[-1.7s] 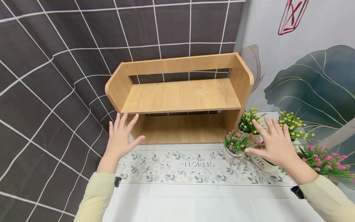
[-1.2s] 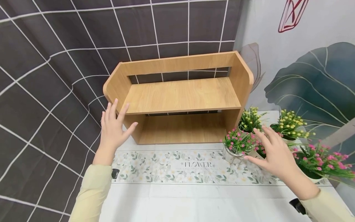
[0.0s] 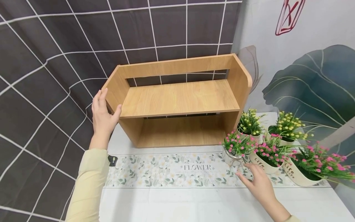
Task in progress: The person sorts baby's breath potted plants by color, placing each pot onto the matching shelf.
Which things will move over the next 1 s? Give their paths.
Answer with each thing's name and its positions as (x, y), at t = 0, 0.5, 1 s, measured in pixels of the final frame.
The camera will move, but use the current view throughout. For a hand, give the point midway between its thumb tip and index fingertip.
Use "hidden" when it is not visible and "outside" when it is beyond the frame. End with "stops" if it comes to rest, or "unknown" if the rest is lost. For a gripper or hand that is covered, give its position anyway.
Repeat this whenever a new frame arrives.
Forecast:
right hand: (243, 171) (247, 168) (246, 161)

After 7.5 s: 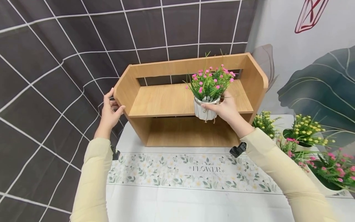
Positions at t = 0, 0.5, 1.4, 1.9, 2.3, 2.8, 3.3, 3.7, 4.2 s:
pink flowers in round white pot with twine bow: (208, 96) (202, 93) (191, 90) (191, 90) (191, 90) (181, 89) (171, 88) (164, 88) (158, 87)
right hand: (210, 95) (205, 92) (195, 87) (198, 90) (201, 95) (190, 94) (180, 94) (173, 93) (166, 92)

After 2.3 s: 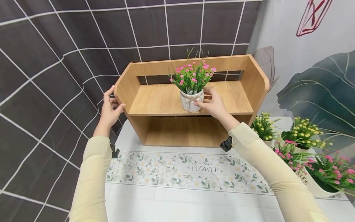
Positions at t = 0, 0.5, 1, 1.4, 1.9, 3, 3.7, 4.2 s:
pink flowers in round white pot with twine bow: (192, 89) (182, 88) (172, 87) (165, 87) (159, 86) stops
right hand: (202, 95) (191, 94) (180, 93) (174, 92) (167, 91) (172, 93) (183, 107) (193, 117)

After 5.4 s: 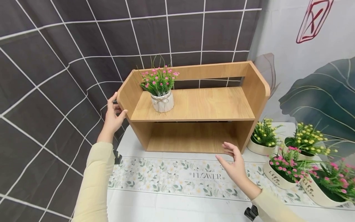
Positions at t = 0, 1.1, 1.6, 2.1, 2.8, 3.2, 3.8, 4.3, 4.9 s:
pink flowers in oval cream Life pot: (285, 170) (285, 170) (285, 170) (285, 170) (285, 170) (284, 171) (283, 171) (279, 171) (274, 167)
right hand: (223, 151) (261, 183) (281, 189) (297, 186) (294, 178) (294, 179) (293, 181) (290, 180) (284, 177)

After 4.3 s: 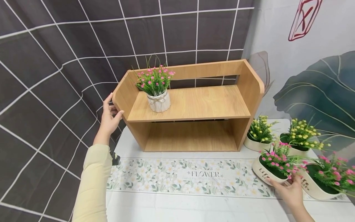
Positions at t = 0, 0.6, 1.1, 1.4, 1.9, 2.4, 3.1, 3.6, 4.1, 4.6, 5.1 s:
pink flowers in oval cream Life pot: (275, 166) (270, 163) (266, 158) (262, 151) (251, 139) (235, 126) (215, 105) (204, 99) (198, 100) (195, 96) (192, 92)
right hand: (286, 175) (280, 172) (280, 164) (279, 159) (265, 145) (245, 131) (222, 113) (212, 105) (208, 104) (206, 99) (202, 96)

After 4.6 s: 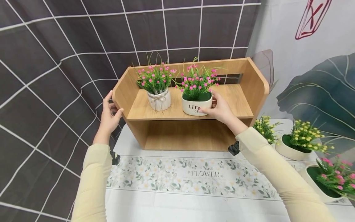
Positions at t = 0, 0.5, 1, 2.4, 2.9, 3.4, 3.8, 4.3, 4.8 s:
pink flowers in oval cream Life pot: (197, 95) (194, 91) (190, 89) stops
right hand: (207, 99) (203, 95) (199, 93) (202, 92) (209, 99) (219, 110) (232, 123) (248, 140) (274, 151)

